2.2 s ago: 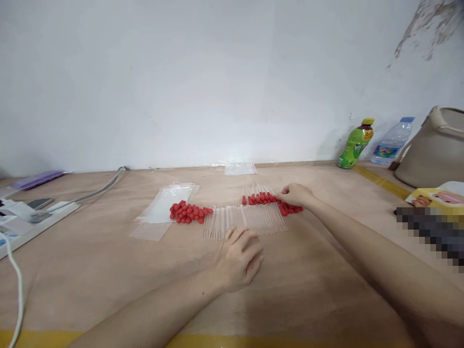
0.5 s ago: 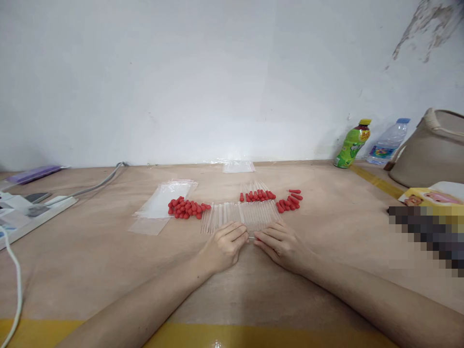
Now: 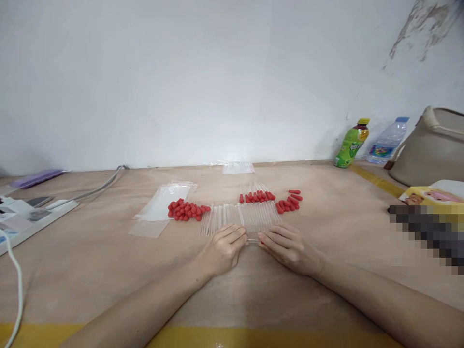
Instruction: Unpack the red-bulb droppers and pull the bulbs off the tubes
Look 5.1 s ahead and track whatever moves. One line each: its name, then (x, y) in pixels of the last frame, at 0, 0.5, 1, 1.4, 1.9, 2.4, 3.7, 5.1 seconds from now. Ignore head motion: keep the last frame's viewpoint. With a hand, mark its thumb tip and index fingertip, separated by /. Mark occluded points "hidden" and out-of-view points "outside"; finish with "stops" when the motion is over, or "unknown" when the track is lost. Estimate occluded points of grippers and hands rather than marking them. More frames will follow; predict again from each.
red rubber bulb: hidden (265, 241) (292, 208) (310, 189) (297, 197) (297, 199) (297, 199) hidden
clear dropper tube: (252, 241) (253, 240) (232, 221) (254, 207) (273, 210) hidden hidden hidden
red rubber bulb: hidden hidden hidden hidden hidden (269, 197) (265, 228) (290, 202)
clear dropper tube: hidden hidden hidden hidden hidden (263, 187) (252, 230) (235, 221)
left hand: (246, 242)/(251, 241) (243, 241)/(251, 238) (226, 227)/(234, 222) (246, 217)/(256, 212) (280, 221)/(275, 221) (237, 245)/(244, 239) (241, 239)/(249, 223) (224, 231)/(235, 221)
right hand: (266, 245)/(259, 240) (275, 244)/(263, 241) (292, 208)/(290, 204) (304, 189)/(307, 188) (300, 192)/(303, 190) (301, 189)/(302, 191) (271, 228)/(263, 227) (293, 205)/(288, 199)

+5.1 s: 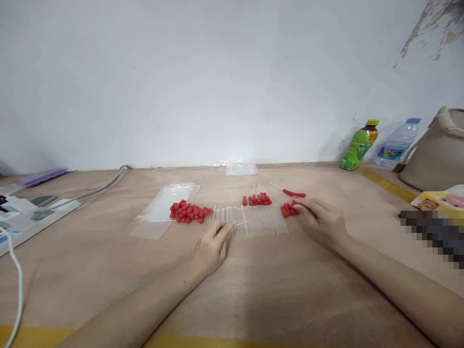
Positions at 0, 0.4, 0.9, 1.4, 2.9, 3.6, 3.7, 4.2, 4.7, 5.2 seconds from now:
red rubber bulb: (297, 206) (310, 186) (305, 197) (304, 202) (304, 202) (304, 202) (304, 202) (304, 202) hidden hidden
clear dropper tube: (238, 223) (246, 214) hidden hidden hidden hidden hidden hidden hidden hidden
red rubber bulb: (289, 192) (289, 192) (289, 192) (289, 192) hidden (261, 250) (261, 249) (266, 249) (307, 198) (306, 195)
clear dropper tube: (277, 187) (277, 187) (277, 187) (277, 187) (250, 242) (253, 250) (252, 248) (251, 248) (222, 212) (237, 211)
left hand: (227, 235)/(238, 224) (240, 225)/(249, 223) (256, 228)/(256, 223) (236, 251)/(242, 243) (247, 244)/(251, 240) (245, 250)/(251, 248) (245, 250)/(251, 249) (238, 248)/(246, 247) (219, 220)/(230, 209) (233, 224)/(243, 210)
right hand: (299, 209)/(293, 203) (309, 187)/(311, 182) (300, 198)/(299, 198) (298, 187)/(299, 190) (257, 246)/(253, 240) (264, 251)/(258, 247) (266, 252)/(259, 247) (276, 251)/(264, 247) (303, 199)/(308, 196) (309, 196)/(309, 192)

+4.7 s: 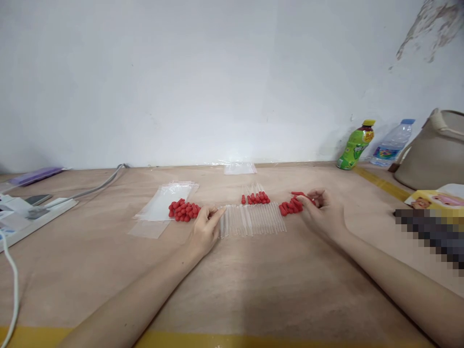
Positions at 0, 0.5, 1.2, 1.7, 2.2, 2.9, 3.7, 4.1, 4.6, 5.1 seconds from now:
clear dropper tube: (221, 210) (236, 209) hidden hidden hidden hidden hidden hidden hidden hidden
red rubber bulb: hidden hidden (264, 198) (264, 198) (264, 196) (259, 234) (256, 242) (259, 243) (282, 208) (303, 188)
clear dropper tube: hidden hidden hidden (259, 187) (259, 187) (247, 235) (249, 242) (250, 242) (239, 221) (261, 212)
left hand: (217, 218)/(229, 207) (232, 222)/(241, 209) (239, 236)/(244, 221) (240, 235)/(245, 223) (239, 235)/(245, 223) (244, 240)/(251, 229) (244, 244)/(248, 241) (243, 245)/(248, 242) (224, 228)/(233, 221) (255, 222)/(256, 227)
right hand: (301, 197)/(306, 195) (307, 195)/(307, 190) (306, 195)/(307, 195) (291, 191)/(291, 193) (268, 192)/(272, 202) (271, 237)/(267, 235) (258, 246)/(251, 242) (261, 247)/(255, 242) (287, 212)/(282, 207) (303, 189)/(302, 189)

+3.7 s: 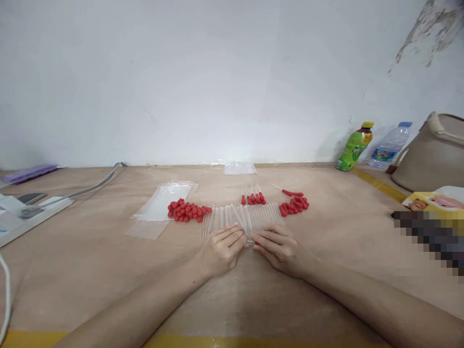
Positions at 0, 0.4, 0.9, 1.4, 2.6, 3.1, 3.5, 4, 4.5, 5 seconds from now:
red rubber bulb: (257, 243) (260, 244) (283, 209) (303, 189) hidden hidden hidden hidden hidden hidden
clear dropper tube: (249, 243) (250, 243) (239, 221) (261, 212) hidden hidden hidden hidden hidden hidden
red rubber bulb: (287, 192) (287, 192) (287, 192) (287, 192) (282, 188) (260, 240) (255, 245) (261, 248) (269, 246) (314, 181)
clear dropper tube: (276, 187) (276, 187) (276, 187) (276, 187) (271, 185) (249, 240) (248, 245) (251, 247) (251, 246) (247, 218)
left hand: (244, 244)/(248, 242) (243, 246)/(248, 243) (224, 229)/(233, 222) (255, 222)/(256, 228) (241, 248)/(246, 246) (243, 243)/(253, 231) (245, 245)/(249, 241) (244, 249)/(247, 248) (234, 249)/(241, 247) (242, 222)/(242, 222)
right hand: (258, 247)/(251, 243) (261, 248)/(255, 242) (287, 212)/(282, 207) (302, 190)/(301, 189) (283, 186)/(283, 188) (266, 240)/(259, 237) (258, 244)/(255, 242) (264, 246)/(258, 244) (275, 245)/(267, 243) (301, 183)/(306, 181)

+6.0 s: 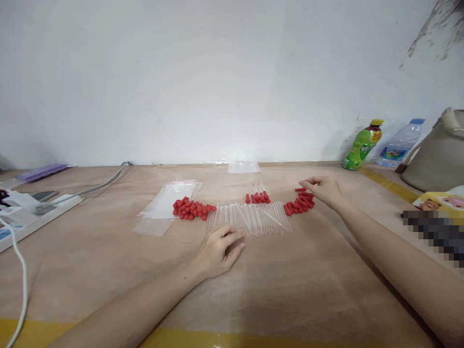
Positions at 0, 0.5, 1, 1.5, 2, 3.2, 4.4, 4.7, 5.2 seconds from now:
red rubber bulb: (263, 197) (263, 196) (270, 189) (293, 201) (276, 228) (273, 242) (306, 195) hidden hidden
clear dropper tube: (260, 188) (260, 187) (262, 175) (277, 185) (259, 226) (252, 242) (266, 212) hidden hidden
left hand: (241, 245)/(246, 238) (242, 245)/(248, 241) (280, 246)/(281, 235) (282, 231)/(278, 228) (243, 242)/(249, 225) (238, 244)/(244, 239) (280, 237)/(271, 227) (261, 244)/(261, 230) (269, 234)/(262, 214)
right hand: (301, 182)/(303, 185) (261, 192)/(269, 198) (267, 185)/(270, 192) (286, 200)/(289, 200) (275, 231)/(270, 228) (278, 247)/(270, 241) (306, 190)/(308, 192) (289, 192)/(290, 195) (269, 197)/(273, 200)

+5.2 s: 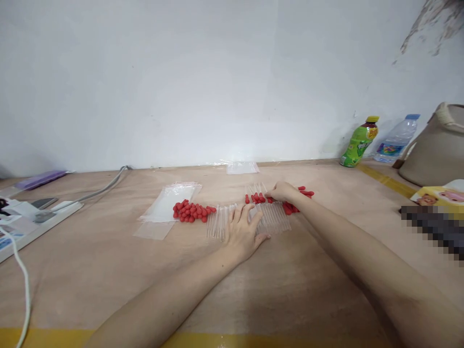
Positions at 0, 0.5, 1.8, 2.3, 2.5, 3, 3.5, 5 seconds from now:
red rubber bulb: (270, 198) (286, 191) (267, 243) (303, 202) (306, 192) (310, 195) (303, 197) hidden
clear dropper tube: (264, 189) (272, 180) (257, 241) (219, 210) (219, 209) (230, 208) hidden hidden
red-bulb dropper: hidden hidden (261, 194) (261, 194) (261, 194) (261, 194) (261, 194) (257, 221)
left hand: (270, 234)/(263, 215) (254, 232)/(248, 213) (249, 246)/(252, 244) (213, 216)/(223, 206) (218, 216)/(224, 214) (228, 220)/(233, 211) (232, 226)/(234, 214) (236, 233)/(247, 220)
right hand: (269, 197)/(273, 200) (281, 192)/(281, 186) (268, 245)/(261, 239) (300, 205)/(297, 201) (313, 195)/(309, 190) (310, 196)/(311, 194) (309, 194)/(309, 197) (267, 224)/(273, 229)

